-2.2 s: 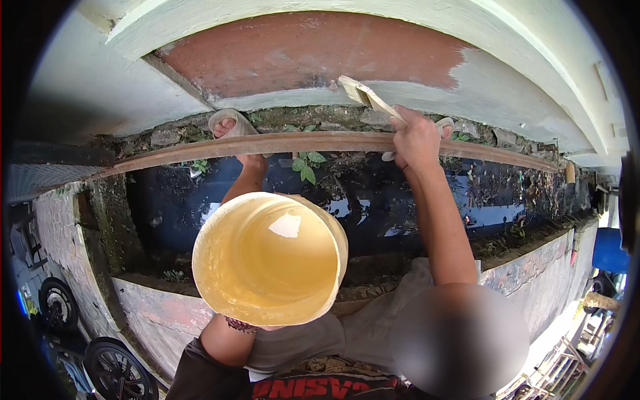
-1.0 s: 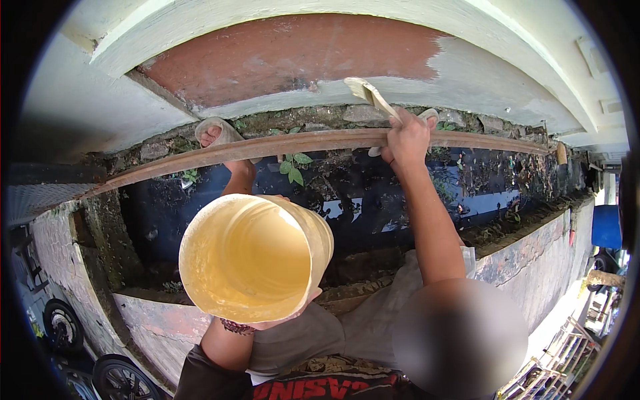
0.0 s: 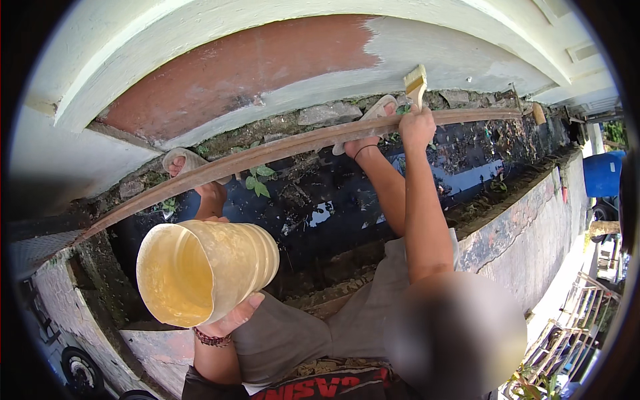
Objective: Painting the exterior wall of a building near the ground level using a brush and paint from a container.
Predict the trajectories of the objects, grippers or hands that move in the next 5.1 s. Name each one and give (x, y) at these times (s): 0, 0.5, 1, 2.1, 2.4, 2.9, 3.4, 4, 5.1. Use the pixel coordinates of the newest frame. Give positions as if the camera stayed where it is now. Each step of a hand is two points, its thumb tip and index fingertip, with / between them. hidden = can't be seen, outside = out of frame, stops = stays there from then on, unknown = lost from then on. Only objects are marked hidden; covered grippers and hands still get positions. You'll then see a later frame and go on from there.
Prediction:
cream plastic paint container: (205, 272) (215, 267) (222, 284) (403, 371) (410, 362) (408, 361) (406, 366) (408, 378) (402, 380)
paintbrush with red-tipped wooden handle: (416, 90) (374, 86) (295, 115) outside (470, 390) outside outside outside outside
left hand: (260, 304)/(198, 225) (266, 299)/(205, 221) (272, 310)/(210, 249) (403, 375)/(405, 367) (402, 368)/(404, 358) (402, 365)/(408, 357) (408, 366)/(405, 364) (406, 373)/(403, 383) (391, 388)/(397, 378)
right hand: (411, 104)/(414, 112) (390, 106)/(391, 98) (305, 137)/(313, 129) (538, 391)/(515, 389) (523, 378)/(500, 378) outside outside/(447, 399) outside outside

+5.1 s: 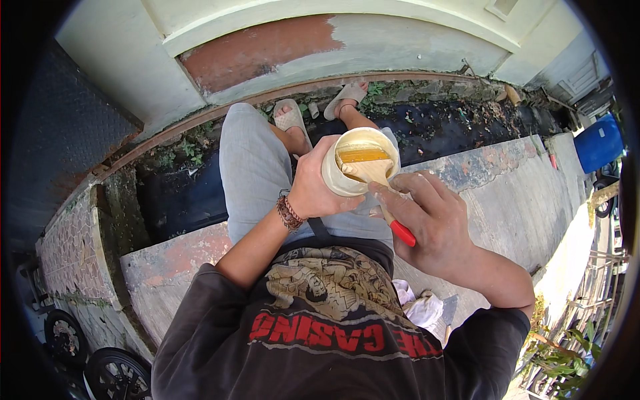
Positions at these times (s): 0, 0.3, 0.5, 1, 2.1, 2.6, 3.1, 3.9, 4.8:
cream plastic paint container: (361, 162) (371, 164) (372, 163) (368, 155) (341, 156) (342, 154) (340, 155) (350, 170) (476, 199)
paintbrush with red-tipped wooden handle: (377, 182) (374, 183) (375, 182) (368, 175) (377, 173) (378, 164) (378, 159) (388, 156) (524, 203)
left hand: (361, 195)/(351, 143) (363, 199)/(351, 148) (362, 200)/(350, 147) (362, 199)/(354, 142) (359, 194)/(344, 134) (361, 193)/(347, 134) (360, 195)/(344, 138) (360, 209)/(354, 147) (435, 222)/(452, 172)
right hand: (394, 228)/(377, 188) (394, 217)/(386, 195) (394, 220)/(379, 191) (387, 236)/(368, 196) (398, 213)/(384, 188) (396, 198)/(385, 174) (389, 177)/(387, 155) (421, 128)/(409, 131) (554, 226)/(546, 212)

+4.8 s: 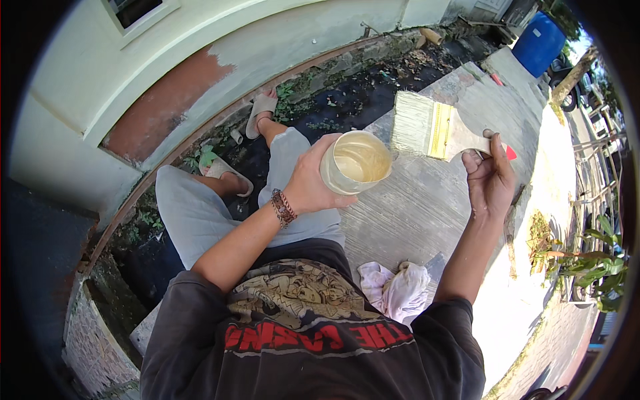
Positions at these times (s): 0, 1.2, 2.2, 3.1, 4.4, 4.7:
cream plastic paint container: (356, 162) (451, 223) stops
paintbrush with red-tipped wooden handle: (450, 133) (506, 196) (344, 113) (327, 114) (231, 80) (215, 79)
left hand: (355, 198)/(349, 140) (435, 239)/(444, 207) (226, 193)/(220, 195) (200, 199)/(201, 201) (195, 151)/(185, 135) (196, 160)/(187, 143)
right hand: (499, 141)/(484, 131) (512, 222)/(509, 204) (374, 119)/(356, 111) (358, 118)/(340, 112) (233, 87)/(236, 81) (215, 86)/(216, 77)

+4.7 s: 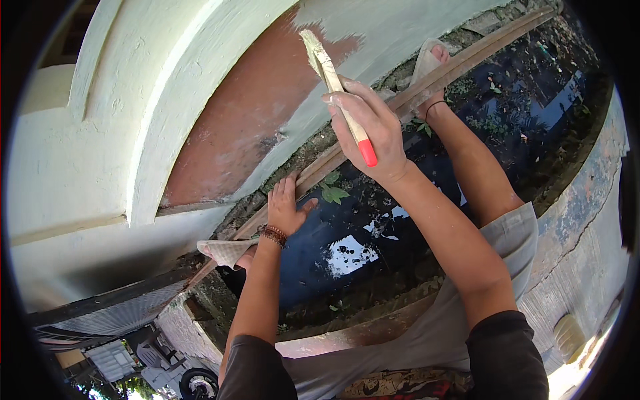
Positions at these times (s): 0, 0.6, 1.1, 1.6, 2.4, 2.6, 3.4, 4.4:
paintbrush with red-tipped wooden handle: (336, 92) (297, 62) (366, 32) (257, 99) (206, 161) (338, 74) (352, 42) (236, 139)
left hand: (316, 200)/(297, 172) (300, 199)/(284, 183) (298, 201)/(283, 183) (294, 202)/(287, 188) (298, 200)/(281, 179) (302, 207)/(284, 176) (304, 205)/(284, 178) (298, 204)/(287, 184)
right hand: (339, 107)/(339, 92) (279, 99)/(279, 80) (347, 39)/(350, 22) (264, 115)/(260, 111) (218, 182)/(214, 177) (312, 76)/(313, 63) (342, 48)/(341, 38) (236, 147)/(232, 143)

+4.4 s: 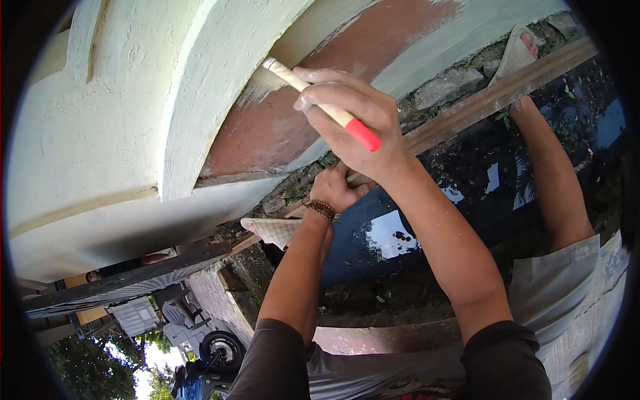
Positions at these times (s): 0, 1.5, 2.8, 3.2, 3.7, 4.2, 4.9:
paintbrush with red-tipped wooden handle: (315, 98) outside (283, 130) (427, 20) (521, 6) outside (321, 104)
left hand: (367, 184)/(354, 158) (366, 186)/(347, 156) (379, 178)/(357, 149) (374, 181)/(356, 151) stops
right hand: (314, 110)/(310, 103) outside (295, 145)/(281, 145) (423, 48)/(417, 40) (508, 16)/(515, 13) (473, 12)/(478, 1) (333, 123)/(323, 117)

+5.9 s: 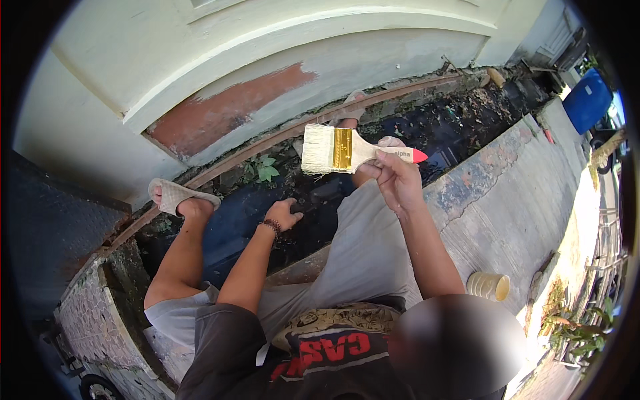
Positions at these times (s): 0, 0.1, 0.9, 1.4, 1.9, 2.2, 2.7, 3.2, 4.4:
cream plastic paint container: (489, 287) (489, 287) (489, 287) (489, 289) (487, 279) (499, 245) (432, 187) (286, 165) (274, 178)
paintbrush with red-tipped wooden handle: (358, 150) (418, 169) (527, 299) (496, 285) (496, 264) (500, 223) (450, 146) (417, 112) (282, 153)
left hand: (302, 215)/(294, 199) (312, 200)/(305, 183) (428, 253)/(432, 235) (461, 303)/(476, 273) (470, 293)/(480, 260) (480, 268)/(489, 220) (422, 223)/(404, 159) (319, 188)/(271, 142) (317, 179)/(247, 149)
right hand: (382, 153)/(380, 144) (445, 174)/(441, 164) (535, 296)/(529, 301) (499, 295)/(495, 291) (500, 276)/(494, 274) (509, 238)/(501, 230) (477, 160)/(465, 152) (491, 59)/(442, 72) (247, 188)/(270, 150)

